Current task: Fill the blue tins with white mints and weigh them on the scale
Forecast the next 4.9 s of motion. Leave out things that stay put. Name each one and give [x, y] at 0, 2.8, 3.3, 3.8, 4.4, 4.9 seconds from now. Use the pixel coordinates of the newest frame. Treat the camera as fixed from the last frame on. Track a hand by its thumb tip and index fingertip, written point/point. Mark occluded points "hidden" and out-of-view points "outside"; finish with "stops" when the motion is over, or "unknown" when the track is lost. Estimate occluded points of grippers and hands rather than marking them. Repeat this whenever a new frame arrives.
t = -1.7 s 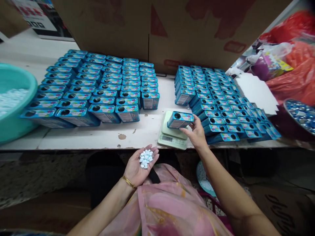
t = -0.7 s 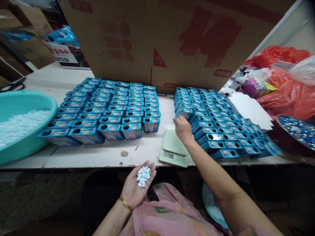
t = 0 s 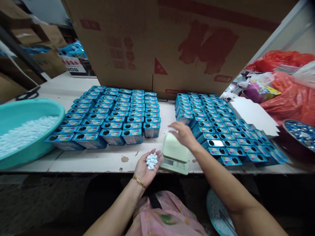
handful of white mints: [152, 161] hidden hidden [95, 155] [151, 185] [150, 184]
right hand: [172, 131]/[170, 127] [204, 164]/[199, 161] [200, 165]/[196, 163] [166, 186]/[160, 183] [158, 194]/[153, 190] [182, 142]/[178, 139]

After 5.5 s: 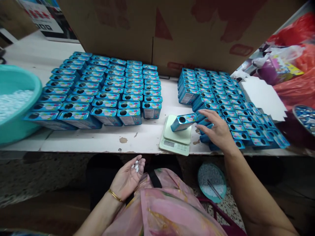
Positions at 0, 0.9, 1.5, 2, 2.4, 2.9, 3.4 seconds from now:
blue mint tin: [184, 122] [151, 118] stops
blue mint tin: [188, 96] [188, 96] [185, 97] [176, 121] [180, 121] stops
handful of white mints: [137, 167] [131, 167] [130, 168] [138, 162] hidden hidden hidden
left hand: [137, 161]/[140, 157] [130, 163]/[132, 158] [131, 163]/[133, 158] [138, 158]/[142, 152] [143, 158]/[151, 154] [141, 158]/[150, 154] [145, 153]/[151, 151]
right hand: [199, 125]/[199, 112] [155, 122]/[151, 112] [189, 95]/[188, 97] [185, 120]/[181, 115] [150, 174]/[143, 166] [146, 173]/[140, 167] [152, 161]/[147, 159]

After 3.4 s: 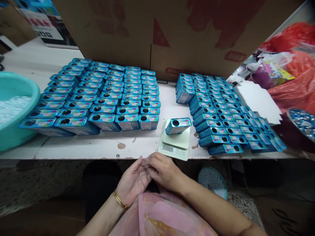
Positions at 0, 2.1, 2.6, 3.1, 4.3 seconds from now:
blue mint tin: [178, 126] [165, 82] [162, 80] stops
blue mint tin: [185, 96] hidden [181, 93] [179, 111] [179, 127]
handful of white mints: hidden hidden hidden outside [142, 175]
right hand: [151, 168]/[146, 166] [166, 79]/[165, 73] [181, 89]/[180, 87] [188, 110]/[183, 111] [148, 170]/[148, 161]

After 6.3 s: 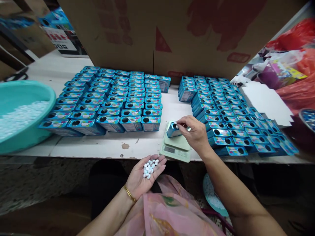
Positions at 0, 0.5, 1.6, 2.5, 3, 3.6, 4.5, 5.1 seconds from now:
blue mint tin: [174, 130] [174, 130] [169, 95] [165, 89] stops
blue mint tin: [187, 94] [187, 94] hidden [183, 102] [181, 131] stops
handful of white mints: [150, 168] [152, 170] [144, 174] [144, 175] [148, 172] [151, 178] [152, 177] [150, 175]
left hand: [151, 158]/[156, 157] [154, 160]/[159, 158] [149, 164]/[151, 162] [148, 164]/[150, 163] [152, 162]/[156, 159] [155, 167]/[160, 165] [156, 167]/[161, 165] [154, 167]/[158, 164]
right hand: [181, 124]/[177, 124] [174, 149]/[170, 147] [173, 93]/[171, 87] [193, 100]/[188, 101] [181, 140]/[176, 133] [161, 179]/[159, 175] [182, 129]/[177, 125] [189, 153]/[186, 147]

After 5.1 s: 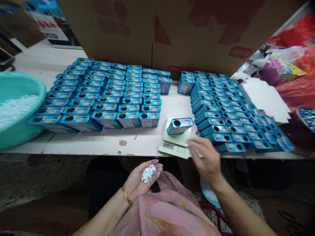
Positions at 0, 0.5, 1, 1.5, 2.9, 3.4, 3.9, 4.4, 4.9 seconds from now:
blue mint tin: [180, 126] [180, 126] [180, 126] [180, 126] [164, 87] stops
blue mint tin: [186, 86] [186, 86] [186, 86] [186, 86] hidden [182, 91] [179, 126] stops
handful of white mints: [148, 172] [149, 173] [151, 168] [147, 166] [128, 166] [132, 167] [148, 165] [149, 176] [152, 169]
left hand: [152, 164]/[157, 161] [152, 164]/[159, 158] [154, 158]/[159, 155] [150, 156]/[157, 153] [133, 157]/[136, 154] [136, 159]/[139, 155] [150, 155]/[155, 151] [154, 162]/[158, 162] [156, 158]/[160, 156]
right hand: [188, 150]/[185, 143] [158, 179]/[153, 173] [161, 170]/[156, 168] [189, 125]/[185, 121] [173, 83]/[171, 78] [187, 89]/[186, 90] [172, 143]/[166, 137] [158, 176]/[154, 173] [162, 168]/[159, 166]

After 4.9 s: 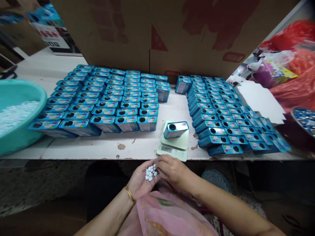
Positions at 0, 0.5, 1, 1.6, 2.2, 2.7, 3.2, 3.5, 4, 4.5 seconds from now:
blue mint tin: [176, 129] [176, 129] [176, 129] [175, 129] [164, 98] stops
blue mint tin: [183, 85] [183, 85] [183, 85] [183, 85] [183, 85] [180, 87] [178, 111] [172, 130] [175, 129] [175, 129]
handful of white mints: [151, 172] [149, 168] [147, 176] [146, 178] [139, 176] [136, 176] [141, 172] [146, 166] [144, 180] [144, 180]
left hand: [155, 161]/[159, 159] [152, 157]/[158, 154] [151, 164]/[157, 162] [151, 166]/[156, 164] [143, 163]/[148, 161] [139, 163]/[143, 160] [143, 160]/[149, 159] [146, 155]/[153, 151] [147, 166]/[152, 165] [150, 167]/[153, 169]
right hand: [160, 171]/[157, 169] [175, 126]/[169, 124] [173, 165]/[166, 164] [180, 133]/[176, 120] [169, 95]/[167, 89] [180, 86]/[180, 82] [183, 110]/[182, 110] [172, 139]/[169, 135] [151, 181]/[146, 177] [151, 185]/[146, 177]

